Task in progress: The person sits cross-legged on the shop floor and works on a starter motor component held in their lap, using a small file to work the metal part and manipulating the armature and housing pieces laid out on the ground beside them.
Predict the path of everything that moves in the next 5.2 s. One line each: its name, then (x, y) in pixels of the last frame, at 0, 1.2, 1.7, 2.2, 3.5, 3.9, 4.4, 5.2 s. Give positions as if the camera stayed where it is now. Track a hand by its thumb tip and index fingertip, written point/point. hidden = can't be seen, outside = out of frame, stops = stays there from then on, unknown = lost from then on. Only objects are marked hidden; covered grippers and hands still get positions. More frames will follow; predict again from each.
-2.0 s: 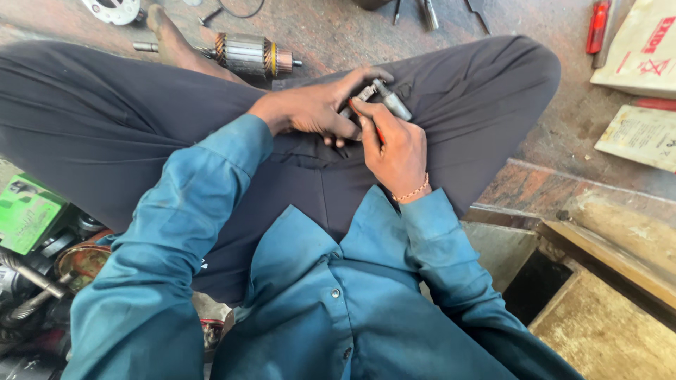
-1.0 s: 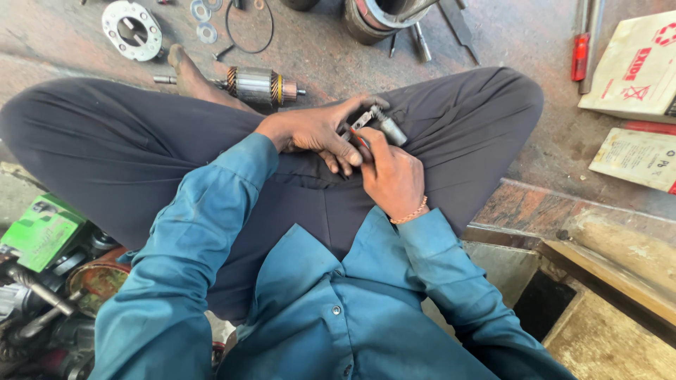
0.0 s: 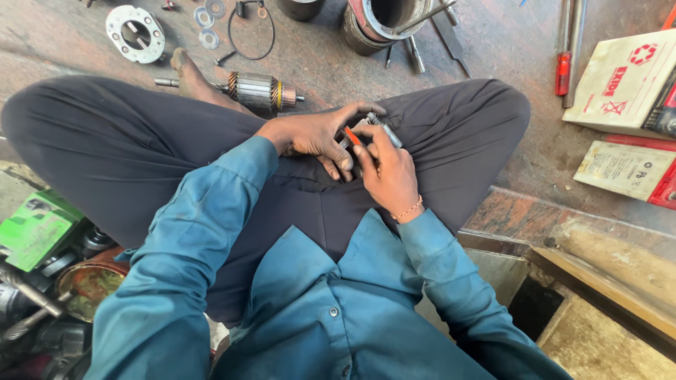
metal starter lever and plunger assembly: (368, 125) (358, 121) (358, 118) (351, 112) (355, 116) (357, 121) (357, 129) (369, 126)
small red-orange file blade: (355, 140) hidden (352, 143) hidden (343, 131) (362, 127) (388, 123) (368, 146)
left hand: (346, 168)/(377, 112) (341, 150)/(355, 99) (334, 149)/(358, 103) (325, 138)/(355, 95) (334, 154)/(356, 105) (338, 155)/(365, 106) (340, 168)/(368, 111) (356, 167)/(387, 109)
right hand: (362, 154)/(362, 140) (355, 154)/(351, 130) (352, 148)/(353, 131) (340, 145)/(340, 127) (349, 141)/(351, 130) (344, 154)/(344, 135) (391, 138)/(391, 121) (371, 152)/(376, 146)

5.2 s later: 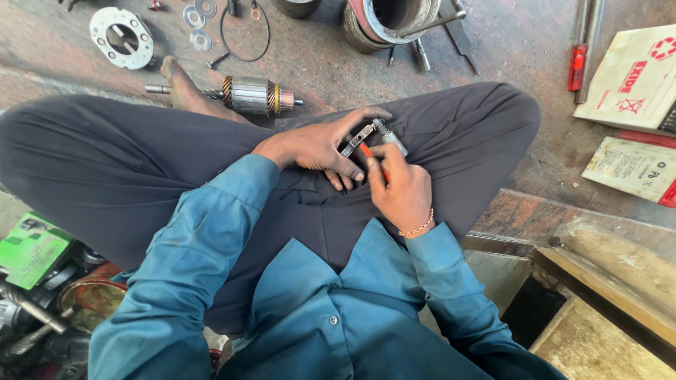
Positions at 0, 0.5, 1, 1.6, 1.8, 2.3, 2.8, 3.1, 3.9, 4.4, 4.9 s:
small red-orange file blade: (369, 154) (377, 153) (371, 151) (372, 151) (373, 151) (375, 151) (372, 148) (372, 147) (367, 144) (365, 134) (373, 152)

